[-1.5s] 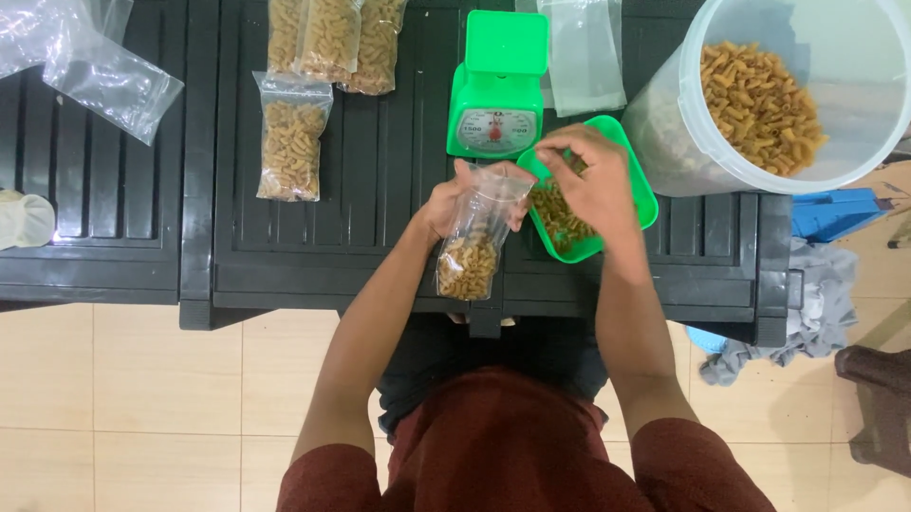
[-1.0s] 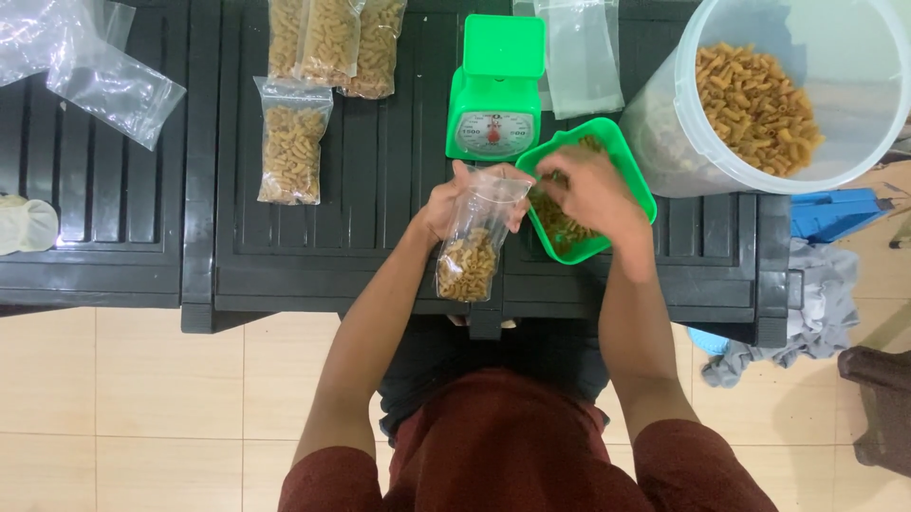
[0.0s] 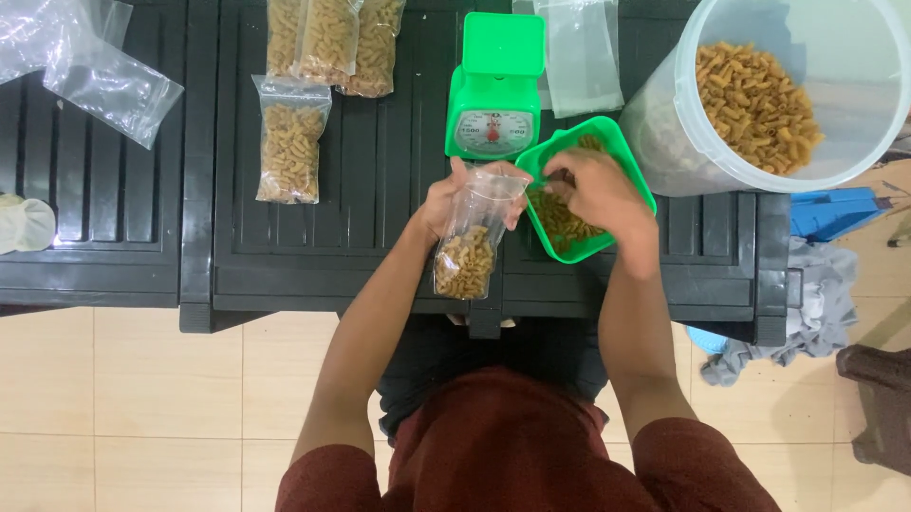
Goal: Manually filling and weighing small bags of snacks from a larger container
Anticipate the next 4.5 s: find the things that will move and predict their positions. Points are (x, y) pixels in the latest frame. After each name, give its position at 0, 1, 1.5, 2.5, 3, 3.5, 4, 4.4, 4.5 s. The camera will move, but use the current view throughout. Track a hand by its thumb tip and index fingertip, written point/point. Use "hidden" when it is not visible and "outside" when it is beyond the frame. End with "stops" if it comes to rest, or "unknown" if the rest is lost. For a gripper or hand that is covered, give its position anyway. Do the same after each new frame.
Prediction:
left hand: (455, 153)/(532, 176) (460, 156)/(535, 184) (460, 156)/(535, 182) (460, 157)/(536, 182) (458, 157)/(536, 181) (445, 166)/(514, 162) stops
right hand: (550, 188)/(544, 178) (553, 156)/(542, 147) (543, 153)/(544, 145) (541, 157)/(547, 151) (550, 176)/(543, 165) (545, 151)/(551, 144) (550, 172)/(547, 153) (558, 187)/(550, 180) (551, 194)/(544, 181)

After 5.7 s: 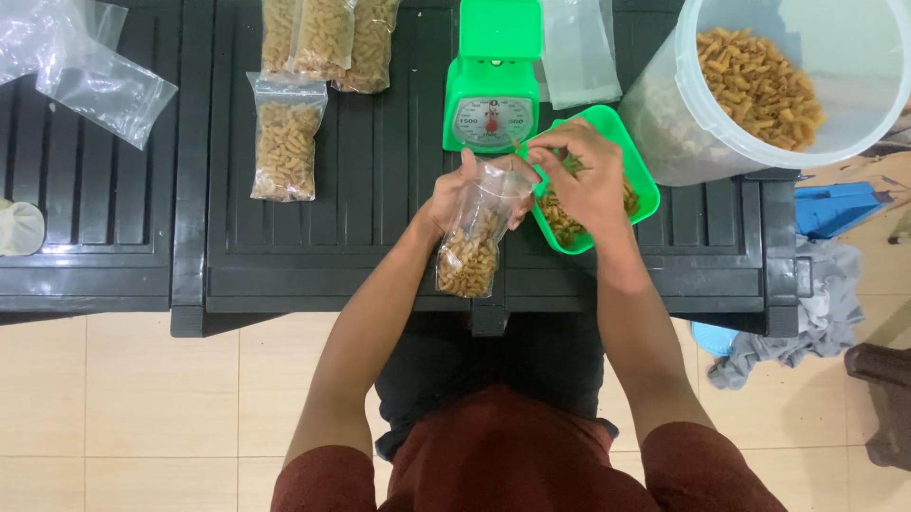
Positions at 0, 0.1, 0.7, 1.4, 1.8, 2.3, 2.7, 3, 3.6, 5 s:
clear zip bag partly filled with snacks: (477, 232) (476, 232) (433, 207) (450, 226) (461, 229) (461, 222) (461, 222) (459, 223) (462, 225) (467, 228)
left hand: (463, 148)/(537, 180) (465, 148)/(538, 179) (372, 132)/(469, 141) (417, 143)/(502, 169) (439, 143)/(524, 178) (435, 134)/(516, 165) (433, 135)/(518, 166) (432, 136)/(515, 165) (444, 139)/(524, 173) (453, 144)/(529, 173)
right hand: (528, 149)/(527, 149) (535, 145)/(533, 143) (497, 173)/(496, 179) (521, 142)/(518, 128) (540, 135)/(538, 141) (565, 215)/(558, 209) (550, 199)/(544, 195) (561, 157)/(556, 145) (569, 146)/(557, 126) (543, 162)/(542, 146)

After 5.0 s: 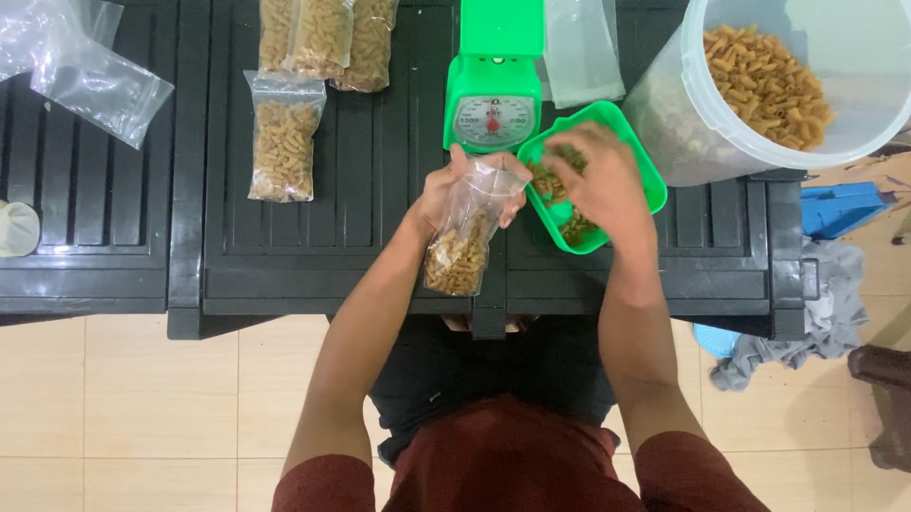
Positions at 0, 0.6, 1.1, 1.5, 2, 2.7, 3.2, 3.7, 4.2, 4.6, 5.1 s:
clear zip bag partly filled with snacks: (468, 229) (468, 231) (466, 229) (465, 226) (472, 237) (464, 210) (477, 235) (475, 233) (428, 209) (433, 215) (458, 232)
left hand: (454, 143)/(532, 173) (456, 142)/(533, 174) (453, 145)/(531, 174) (447, 141)/(527, 169) (470, 152)/(539, 190) (412, 130)/(503, 136) (463, 150)/(539, 169) (455, 147)/(535, 170) (355, 141)/(459, 142) (372, 134)/(477, 149) (427, 161)/(515, 164)
right hand: (547, 162)/(546, 144) (559, 157)/(558, 146) (550, 162)/(546, 147) (559, 177)/(555, 170) (540, 152)/(549, 131) (553, 191)/(545, 183) (519, 168)/(533, 156) (527, 171)/(526, 159) (485, 186)/(483, 179) (481, 199)/(478, 209) (480, 170)/(475, 165)

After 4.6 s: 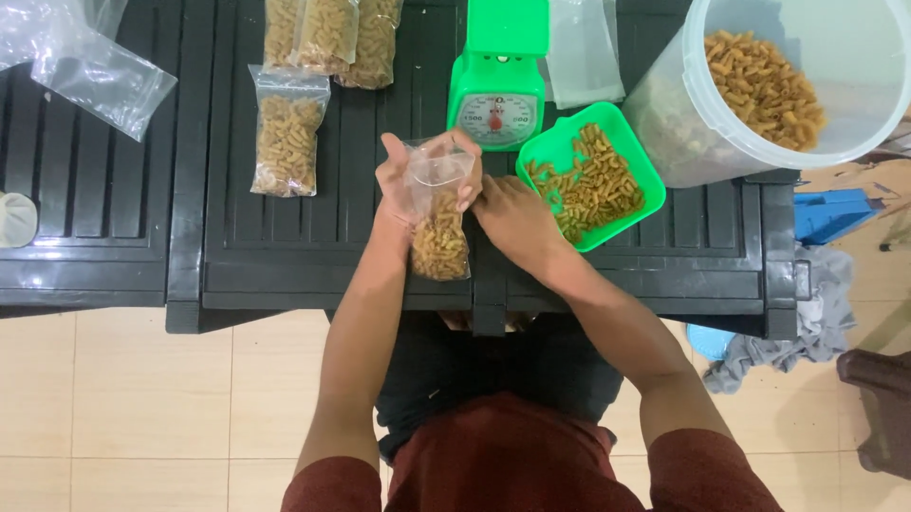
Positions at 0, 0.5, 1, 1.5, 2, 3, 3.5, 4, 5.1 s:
clear zip bag partly filled with snacks: (438, 212) (462, 230) (471, 209) (508, 217) (507, 214) (478, 186) (482, 177) stops
left hand: (381, 131)/(483, 149) (434, 159)/(520, 164) (409, 145)/(515, 139) (393, 251)/(456, 99) (420, 236)/(434, 157) (438, 199)/(449, 180) (438, 190)/(448, 196) (475, 209)/(457, 167) (486, 226)/(460, 177)
right hand: (485, 198)/(482, 208) (487, 168)/(482, 163) (543, 224)/(545, 204) (485, 225)/(518, 171) (473, 215)/(523, 164) (475, 215)/(494, 183) (480, 215)/(497, 182) (474, 221)/(489, 198) (475, 223)/(490, 185)

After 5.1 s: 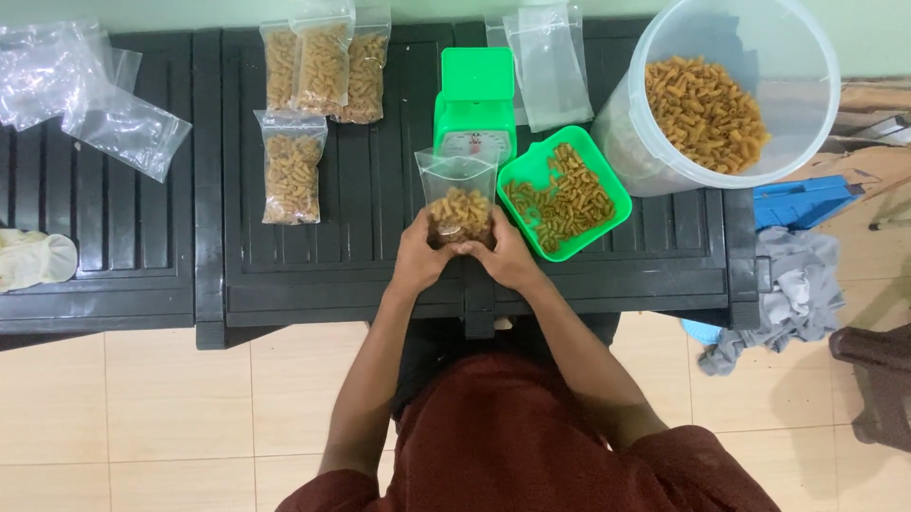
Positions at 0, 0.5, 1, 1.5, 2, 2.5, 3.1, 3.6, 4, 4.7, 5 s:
clear zip bag partly filled with snacks: (458, 201) (461, 200) (463, 206) (457, 217) (464, 211) (472, 213) (482, 220) (479, 219) (469, 211) (467, 223) (458, 257)
left hand: (471, 242)/(446, 200) (473, 241)/(439, 193) (465, 227)/(447, 227) (441, 227)/(444, 204) (437, 241)/(432, 184) (416, 253)/(425, 186) (418, 260)/(428, 189) (418, 258)/(432, 191) (420, 256)/(435, 196) (430, 254)/(447, 202) (415, 272)/(490, 191)
right hand: (460, 242)/(472, 206) (465, 239)/(471, 205) (458, 237)/(470, 216) (457, 219)/(451, 196) (448, 224)/(473, 210) (458, 233)/(483, 192) (456, 235)/(474, 200) (450, 237)/(469, 198) (453, 241)/(484, 201) (466, 235)/(482, 198) (473, 259)/(462, 235)

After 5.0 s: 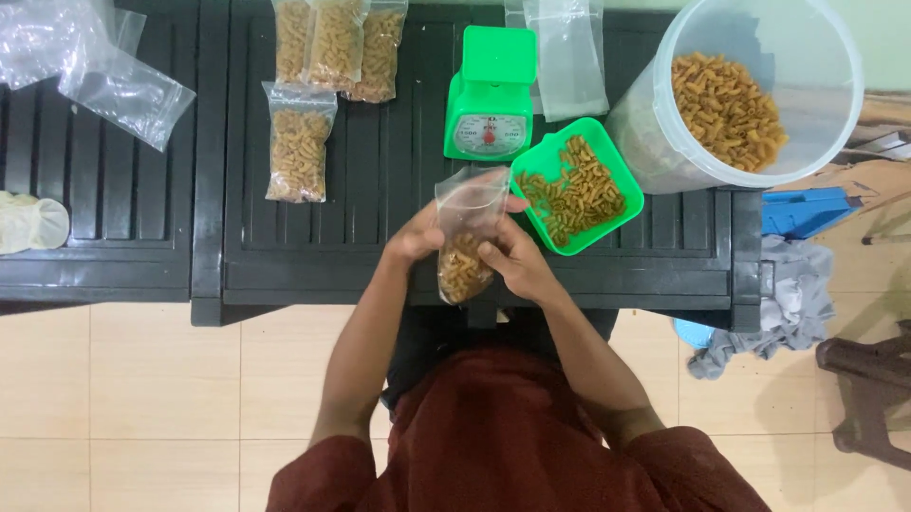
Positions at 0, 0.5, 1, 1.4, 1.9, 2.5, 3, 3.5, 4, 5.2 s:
clear zip bag partly filled with snacks: (468, 238) (466, 213) (473, 206) (472, 208) (477, 205) (475, 210) (477, 206) (478, 206) (478, 208) (439, 194)
left hand: (427, 247)/(506, 171) (424, 169)/(505, 170) (439, 143)/(524, 168) (436, 156)/(517, 167) (446, 136)/(533, 158) (448, 162)/(529, 170) (453, 139)/(530, 157) (457, 142)/(531, 162) (462, 147)/(538, 173) (372, 151)/(433, 166)
right hand: (482, 242)/(471, 217) (570, 203)/(567, 195) (581, 191)/(582, 168) (545, 209)/(546, 186) (554, 189)/(551, 181) (511, 146)/(506, 142) (546, 193)/(531, 184) (548, 146)/(549, 141) (544, 144)/(540, 140) (495, 184)/(494, 178)

